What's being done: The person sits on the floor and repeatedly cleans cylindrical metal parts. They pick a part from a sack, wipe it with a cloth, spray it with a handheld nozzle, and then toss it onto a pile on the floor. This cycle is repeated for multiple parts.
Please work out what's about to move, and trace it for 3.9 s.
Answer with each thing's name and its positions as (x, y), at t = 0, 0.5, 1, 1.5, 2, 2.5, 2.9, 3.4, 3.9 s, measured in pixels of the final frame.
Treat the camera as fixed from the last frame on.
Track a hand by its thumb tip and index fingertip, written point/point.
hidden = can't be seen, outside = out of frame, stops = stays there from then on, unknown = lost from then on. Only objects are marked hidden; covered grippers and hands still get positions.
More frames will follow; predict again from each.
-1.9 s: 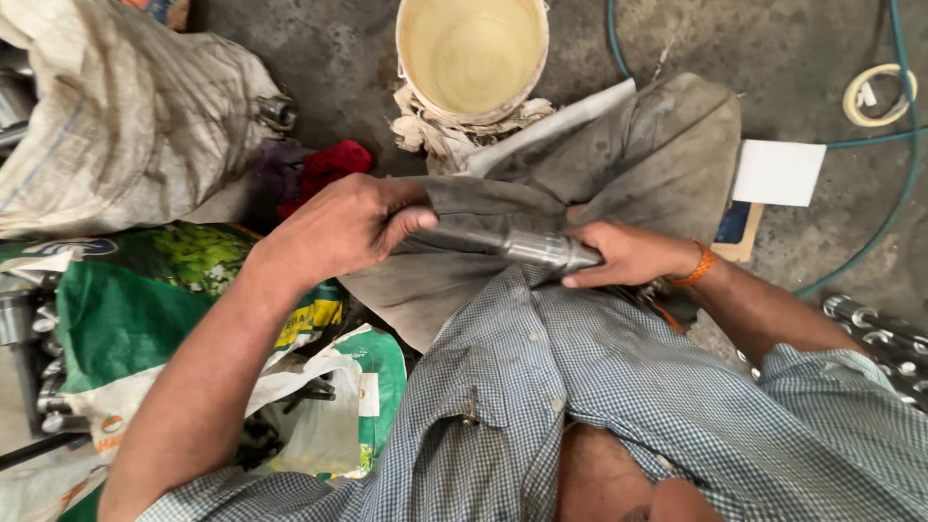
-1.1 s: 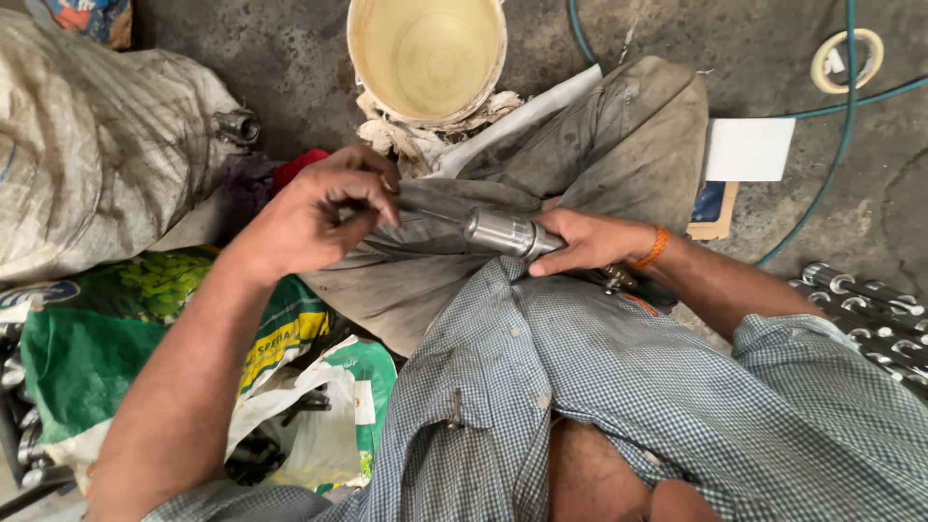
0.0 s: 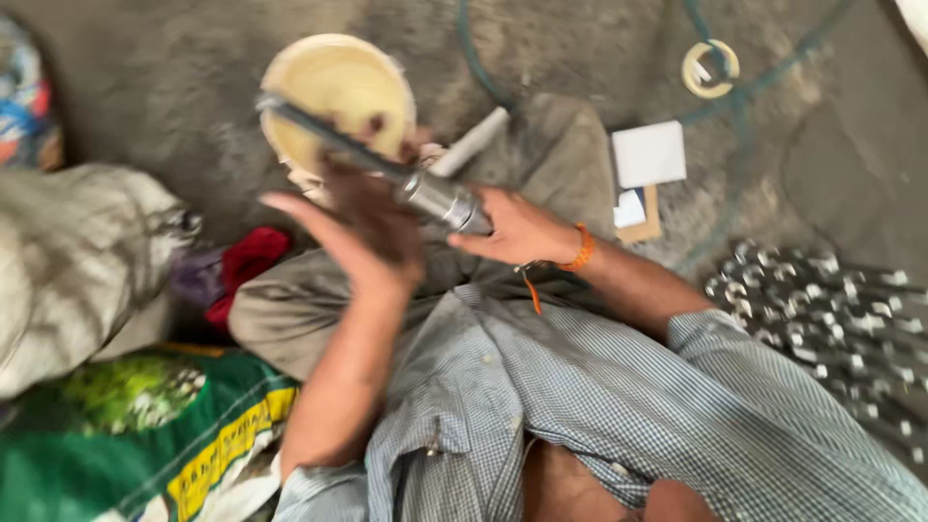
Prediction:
metal air nozzle with orange valve and teal hose: (476, 222) (483, 209) (505, 123) (519, 134) (470, 205) (444, 197) (441, 188) (437, 167) (438, 129)
steel part with cylindrical head and shaft: (380, 165) (394, 160) (498, 40) (490, 58) (404, 139) (382, 144) (377, 142) (367, 132) (362, 113)
left hand: (268, 196)/(337, 114) (354, 191)/(339, 103) (532, 269)/(532, 244) (473, 168)/(481, 146) (437, 181)/(464, 193) (427, 163)/(458, 170) (417, 157)/(458, 163) (400, 153)/(449, 142) (399, 149)/(445, 129)
right hand: (456, 254)/(454, 224) (471, 242)/(474, 225) (485, 136)/(496, 144) (503, 160)/(503, 157) (499, 209)/(492, 194) (473, 257)/(440, 195) (466, 254)/(442, 188) (469, 210)/(453, 158) (479, 126)/(449, 121)

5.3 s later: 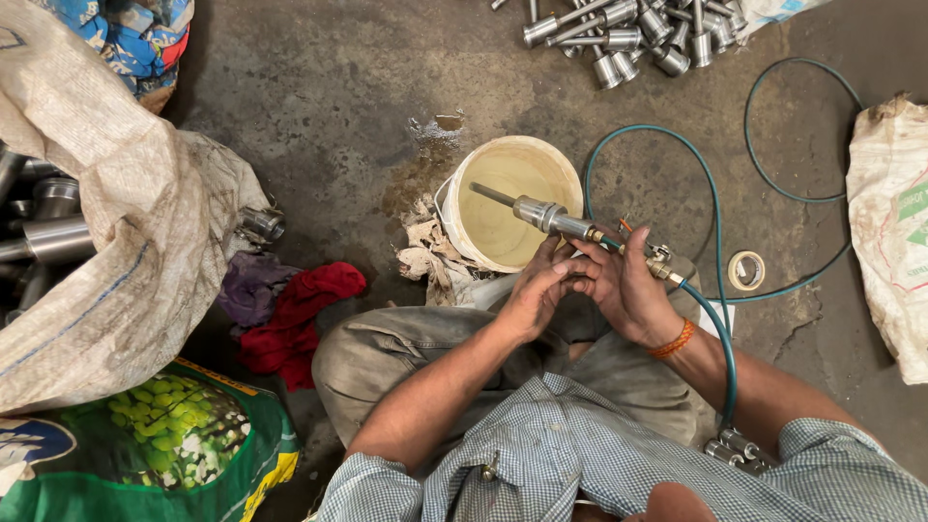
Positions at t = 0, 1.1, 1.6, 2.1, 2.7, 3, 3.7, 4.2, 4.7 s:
metal air nozzle with orange valve and teal hose: (580, 229) (560, 299) (661, 369) (594, 316) (587, 326) (577, 333) (601, 347) (618, 330) (606, 276)
steel part with cylindrical head and shaft: (516, 204) (516, 226) (645, 269) (563, 260) (567, 277) (537, 281) (577, 285) (641, 272) (603, 49)
left hand: (560, 265)/(572, 228) (509, 227)/(543, 245) (691, 357)/(694, 321) (606, 259)/(587, 245) (586, 292)/(581, 248) (550, 260)/(531, 244) (571, 260)/(557, 240) (638, 239)/(632, 225) (619, 39)/(618, 27)
right hand: (647, 226)/(578, 230) (602, 355)/(626, 331) (653, 351)/(599, 361) (574, 332)/(575, 315) (583, 347)/(570, 337) (561, 357)/(560, 344) (596, 370)/(582, 358) (609, 351)/(596, 338) (599, 300)/(589, 293)

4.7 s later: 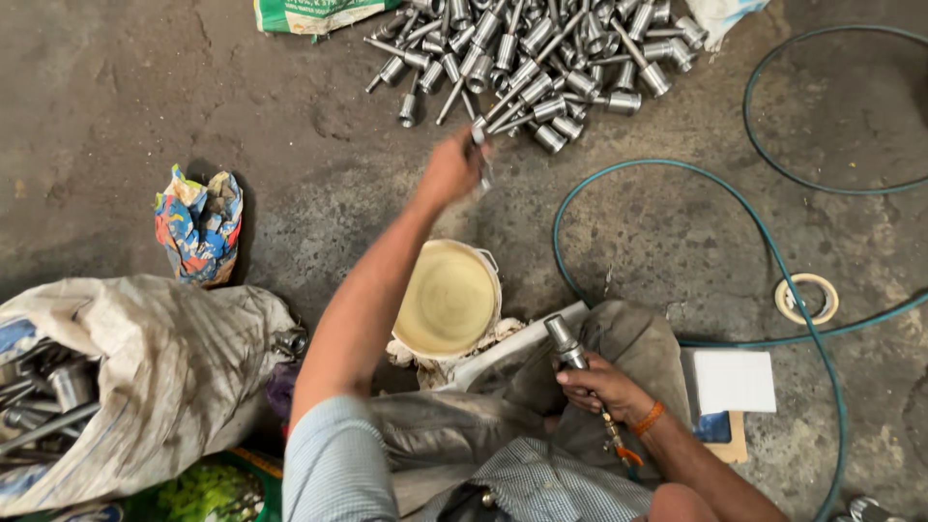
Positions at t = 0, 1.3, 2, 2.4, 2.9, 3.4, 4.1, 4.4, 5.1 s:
metal air nozzle with orange valve and teal hose: (570, 348) (594, 320) (559, 348) (513, 438) (527, 486) (534, 463) (530, 456) (530, 408) (516, 436)
steel part with cylindrical head and shaft: hidden hidden hidden outside (425, 504) (445, 459) (447, 440) (463, 358) (447, 396)
left hand: (488, 141)/(488, 130) outside outside outside (379, 515)/(383, 485) (379, 458)/(376, 445) (389, 447)/(394, 436) (356, 431)/(366, 358) (374, 404)/(392, 330)
right hand: (562, 376)/(557, 368) (591, 328)/(593, 339) (551, 371)/(557, 371) (509, 467)/(505, 435) (514, 516)/(513, 475) (522, 499)/(514, 466) (520, 491)/(513, 469) (510, 435)/(512, 402) (509, 470)/(505, 450)

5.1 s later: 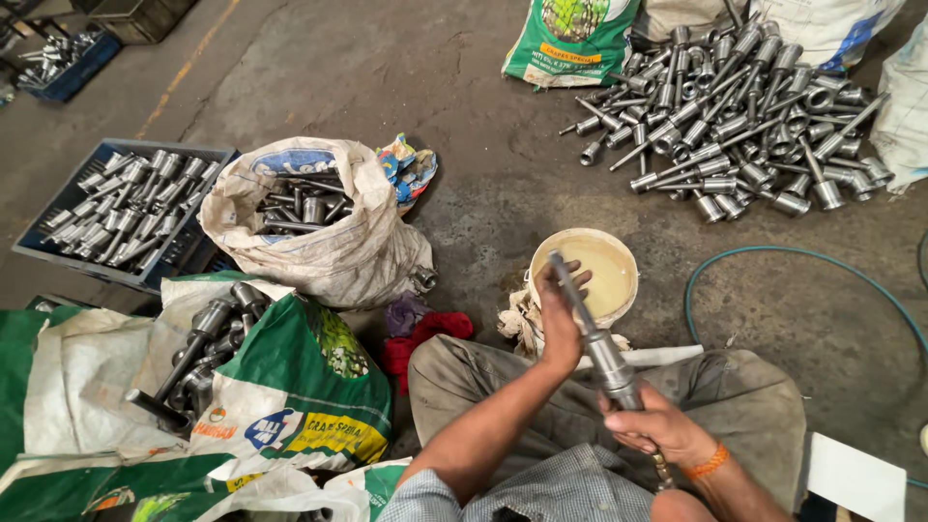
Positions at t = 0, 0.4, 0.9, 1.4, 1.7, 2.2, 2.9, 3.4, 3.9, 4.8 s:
metal air nozzle with orange valve and teal hose: (626, 399) (690, 352) (689, 394) (620, 365) (616, 358) (622, 339) (623, 301) (619, 298) (616, 296) (597, 331)
steel part with cylindrical head and shaft: (589, 328) (708, 292) (674, 319) (595, 302) (590, 304) (585, 289) (577, 273) (578, 275) (577, 275) (565, 266)
left hand: (548, 290)/(569, 260) (661, 483)/(678, 460) (654, 380)/(674, 377) (605, 324)/(634, 351) (603, 328)/(629, 350) (601, 321)/(638, 335) (593, 317)/(625, 303) (592, 317)/(617, 311) (588, 316)/(617, 302) (578, 279)/(595, 296)
right hand: (610, 423)/(608, 411) (662, 355)/(673, 373) (668, 402)/(669, 410) (626, 406)/(635, 368) (608, 417)/(611, 361) (625, 371)/(626, 332) (658, 301)/(637, 297) (651, 291)/(630, 292) (648, 290)/(630, 294) (646, 411)/(660, 399)

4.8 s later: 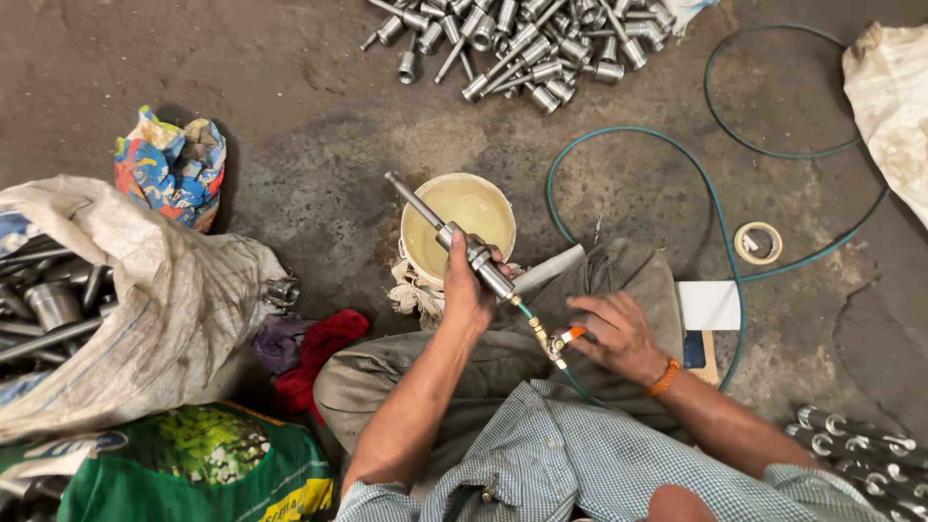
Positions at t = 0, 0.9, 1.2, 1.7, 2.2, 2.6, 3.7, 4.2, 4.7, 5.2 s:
metal air nozzle with orange valve and teal hose: (497, 281) (532, 284) (535, 291) (539, 311) (548, 318) (559, 310) (584, 255) (604, 248) (594, 242) (576, 271)
steel part with cylindrical head and shaft: (439, 226) (489, 233) (489, 234) (477, 263) (499, 264) (514, 253) hidden hidden hidden hidden
left hand: (458, 236)/(482, 245) (523, 232)/(511, 222) (528, 266)/(505, 231) (512, 263)/(483, 228) (479, 228)/(463, 217) (495, 218)/(476, 212) outside (376, 418)/(369, 415) outside outside
right hand: (568, 338)/(577, 323) (519, 299)/(515, 287) (517, 306)/(525, 296) (517, 329)/(520, 293) (536, 339)/(532, 328) (549, 330)/(543, 321) (577, 275)/(569, 274) (602, 258)/(596, 269) (595, 251)/(600, 264) (574, 291)/(581, 294)

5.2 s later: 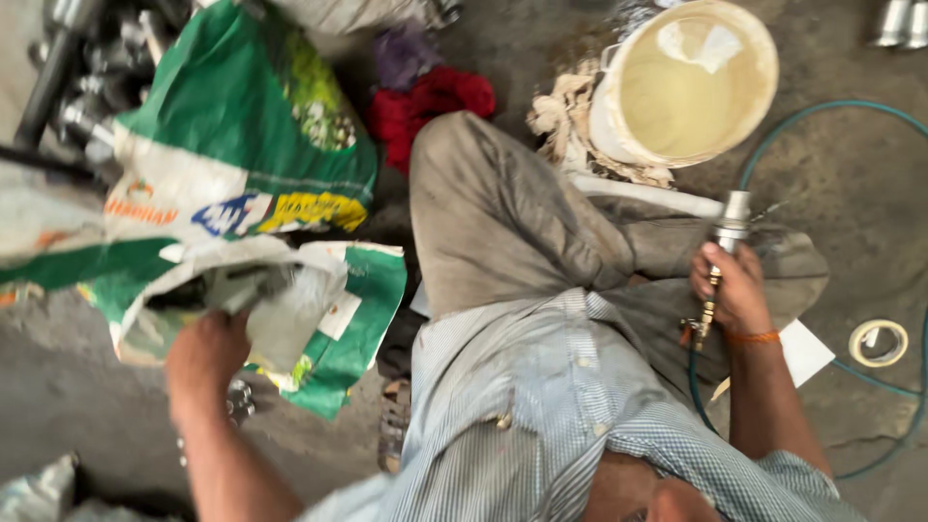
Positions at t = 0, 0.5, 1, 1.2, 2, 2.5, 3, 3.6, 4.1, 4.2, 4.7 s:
metal air nozzle with orange valve and teal hose: (731, 232) (621, 281) (625, 296) (628, 300) (655, 264) (685, 278) (691, 260) (703, 265) (796, 258) (793, 264) (727, 264)
steel part with cylindrical head and shaft: (255, 294) (514, 232) (584, 242) (581, 240) (646, 182) (704, 186) (732, 166) (743, 149) (888, 207) (887, 211) (762, 180)
left hand: (246, 306)/(233, 322) (447, 211)/(433, 225) (534, 208)/(549, 204) (555, 208)/(569, 195) (650, 176)/(672, 144) (715, 114)/(813, 145) (689, 129)/(739, 97) (786, 171)/(802, 130) (701, 349)/(719, 331) (717, 321)/(716, 307) (736, 237)/(753, 252)
right hand: (710, 247)/(711, 254) (608, 299)/(615, 262) (605, 316)/(598, 292) (607, 318)/(599, 286) (631, 278)/(651, 241) (671, 288)/(651, 270) (651, 271)/(664, 249) (675, 279)/(669, 260) (772, 246)/(757, 268) (771, 255)/(759, 269) (707, 272)/(687, 281)

